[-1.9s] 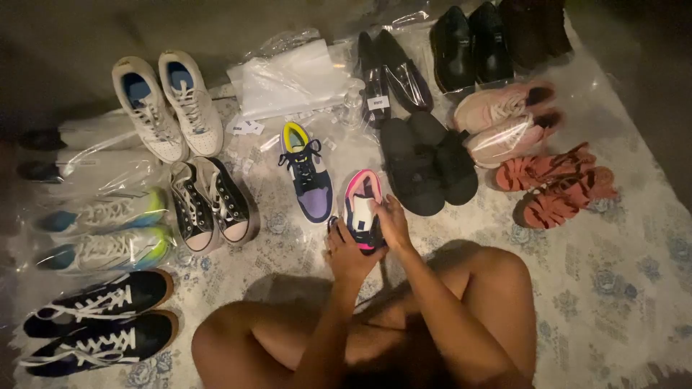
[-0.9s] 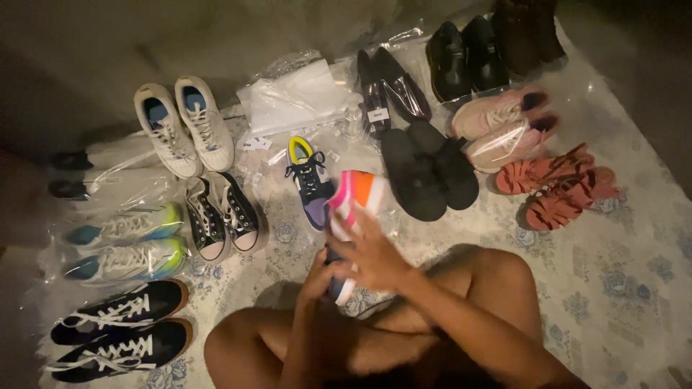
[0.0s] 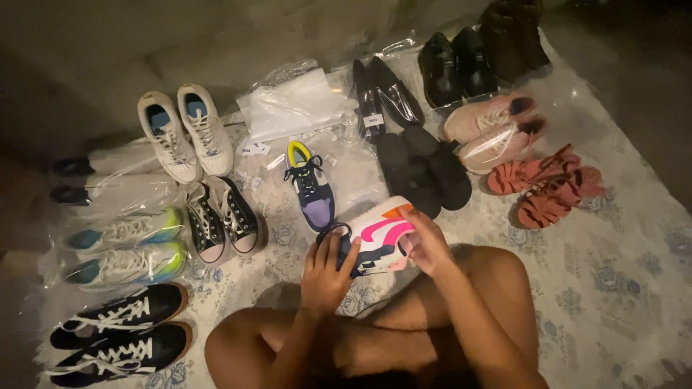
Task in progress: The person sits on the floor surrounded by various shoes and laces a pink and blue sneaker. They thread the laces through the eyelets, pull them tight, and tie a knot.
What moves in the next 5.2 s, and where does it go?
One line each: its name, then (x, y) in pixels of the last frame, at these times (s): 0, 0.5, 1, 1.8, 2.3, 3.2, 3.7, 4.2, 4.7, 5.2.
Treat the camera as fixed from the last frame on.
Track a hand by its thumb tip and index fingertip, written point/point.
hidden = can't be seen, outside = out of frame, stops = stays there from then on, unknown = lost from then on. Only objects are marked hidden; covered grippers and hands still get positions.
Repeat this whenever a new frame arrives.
pink, navy and white sneaker: (373, 240) (378, 237) (368, 232) (358, 238) (367, 233) (351, 239) (370, 242) (359, 247) (365, 252) (360, 255)
left hand: (351, 260)/(361, 236) (343, 254)/(363, 232) (347, 246)/(314, 217) (309, 240)/(289, 223) (367, 264)/(359, 232) (363, 254)/(324, 195) (401, 283)/(401, 223) (410, 307)/(419, 266) (351, 246)/(345, 219) (331, 228)/(317, 201)
right hand: (406, 208)/(408, 213) (408, 221)/(413, 210) (409, 224)/(412, 224) (403, 237)/(409, 235) (398, 239)/(424, 218) (386, 258)/(393, 216) (443, 255)/(412, 244) (425, 276)/(400, 255) (379, 296)/(383, 227) (386, 307)/(384, 228)

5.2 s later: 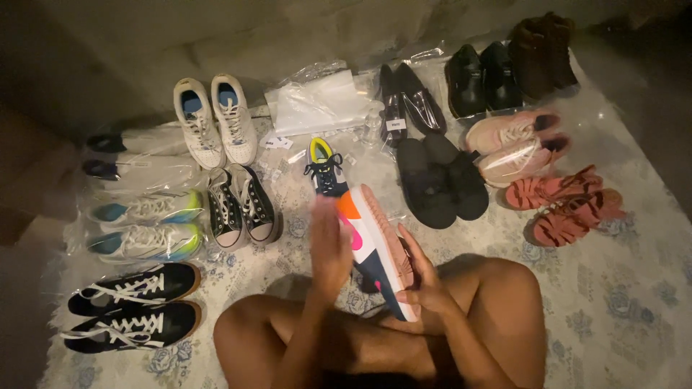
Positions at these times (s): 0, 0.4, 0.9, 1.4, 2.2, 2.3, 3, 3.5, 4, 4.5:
pink, navy and white sneaker: (376, 251) (368, 238) (370, 250) (388, 246) (385, 229) (385, 226) (379, 230) stops
dark shoelace: (361, 228) (361, 228) (361, 228) (361, 228) (361, 228) (354, 250) (365, 253) (378, 261) (381, 252) (398, 216)
left hand: (351, 221)/(339, 194) (402, 283)/(403, 255) (363, 245)/(357, 217) (384, 254)/(369, 220) (382, 260)/(358, 238) (377, 267)/(365, 262) (387, 288)/(381, 291) (380, 287)/(382, 274) (354, 271)/(359, 263) (394, 253)/(389, 262)
right hand: (399, 304)/(402, 226) (406, 293)/(389, 255) (362, 305)/(366, 235) (428, 272)/(418, 273) (390, 239)/(389, 230) (383, 228)/(384, 228) (389, 244)/(384, 250) (389, 233)/(386, 231) (387, 222)/(382, 219) (393, 173)/(386, 187)

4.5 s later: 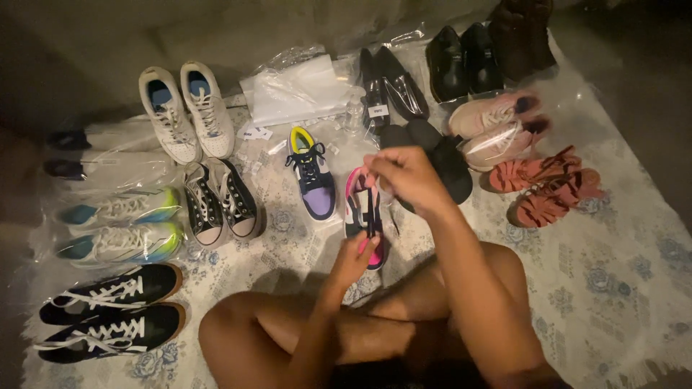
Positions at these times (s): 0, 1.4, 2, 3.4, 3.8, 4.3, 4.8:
dark shoelace: (371, 214) (357, 220) (333, 176) (368, 236) (365, 234) (359, 239) (364, 241)
left hand: (378, 241)/(373, 250) (326, 201)/(342, 206) (320, 120)/(353, 135) (195, 205)/(204, 208) (215, 221)/(218, 212) (364, 241)/(351, 234) (357, 236)/(353, 243)
right hand: (373, 161)/(367, 175) (374, 209)/(373, 221) (402, 100)/(388, 109) (512, 156)/(499, 153) (500, 168)/(499, 160) (406, 204)/(402, 205) (373, 251)/(379, 246)

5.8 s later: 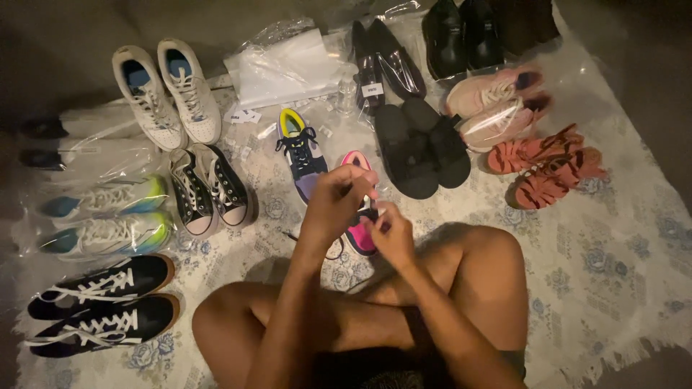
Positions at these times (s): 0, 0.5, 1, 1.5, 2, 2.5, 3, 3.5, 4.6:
dark shoelace: (351, 221) (372, 202) (359, 214) (355, 216) (355, 227) (384, 204) (368, 206) (368, 196) (351, 231)
left hand: (369, 182)/(379, 188) (377, 190)/(386, 194) (362, 186)/(370, 185) (359, 183)/(367, 183) (373, 185)/(381, 184) (367, 190)/(377, 184) (370, 218)/(365, 203) (358, 242)/(349, 225) (342, 271)/(349, 273)
right hand: (365, 222)/(375, 208) (392, 189)/(385, 190) (371, 211)/(368, 200) (367, 224)/(363, 215) (375, 240)/(373, 238) (383, 195)/(383, 204) (377, 184)/(373, 188) (379, 155)/(381, 171) (386, 188)/(382, 185)

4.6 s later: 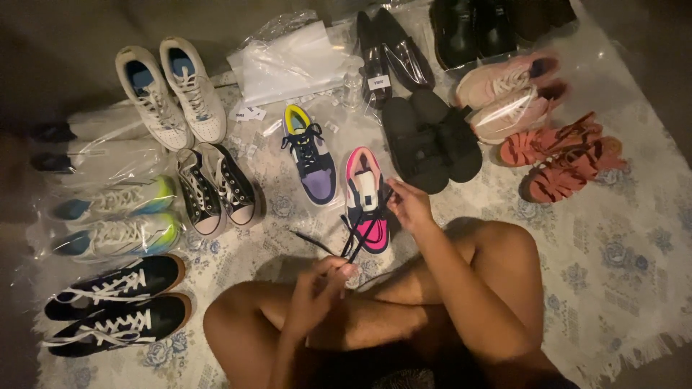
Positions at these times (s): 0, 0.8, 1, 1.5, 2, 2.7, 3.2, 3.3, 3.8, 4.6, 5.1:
dark shoelace: (358, 229) (352, 228) (350, 226) (371, 214) (373, 211) (373, 210) (355, 209) (353, 212) (372, 208) (386, 201) (389, 203)
left hand: (348, 272)/(356, 274) (326, 264)/(325, 262) (315, 264)/(314, 264) (364, 209)/(370, 204) (369, 207)/(374, 201) (373, 201)/(369, 202) (333, 209)/(331, 207) (325, 215)/(322, 220) (327, 218)/(323, 213) (368, 198)/(362, 191) (352, 204)/(350, 198)
right hand: (394, 184)/(389, 181) (400, 204)/(397, 194) (399, 205)/(396, 196) (391, 202)/(387, 195) (383, 203)/(379, 198) (381, 207)/(378, 200) (376, 206)/(377, 201) (375, 206)/(377, 205) (404, 217)/(420, 210) (399, 206)/(414, 205) (410, 199)/(427, 201)

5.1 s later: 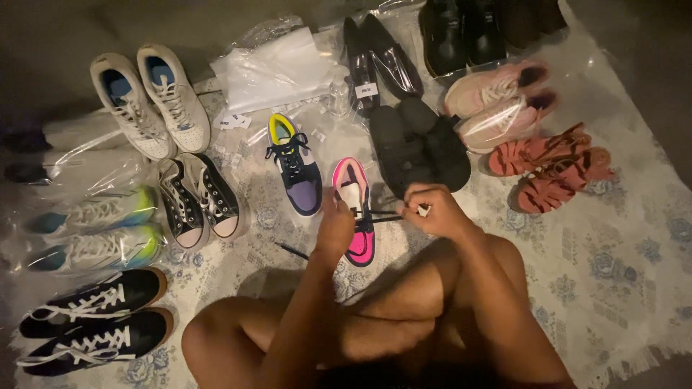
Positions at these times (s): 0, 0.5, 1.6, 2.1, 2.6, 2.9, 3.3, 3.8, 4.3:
dark shoelace: (378, 217) (358, 221) (336, 233) (303, 234) (341, 225) (340, 224) (342, 224) (361, 219) (361, 218)
left hand: (343, 214)/(341, 208) (318, 254)/(308, 250) (334, 209)/(323, 201) (354, 211)/(348, 207) (335, 223)/(338, 216) (323, 218)/(322, 220) (331, 224)/(327, 222) (357, 215)/(347, 205) (350, 221)/(347, 204)
right hand: (400, 213)/(417, 216) (394, 210)/(412, 214) (366, 207)/(382, 221) (366, 204)/(378, 222) (368, 230)/(367, 220) (363, 228)/(361, 217) (361, 208)/(372, 198) (363, 199)/(370, 188) (361, 198)/(370, 188)

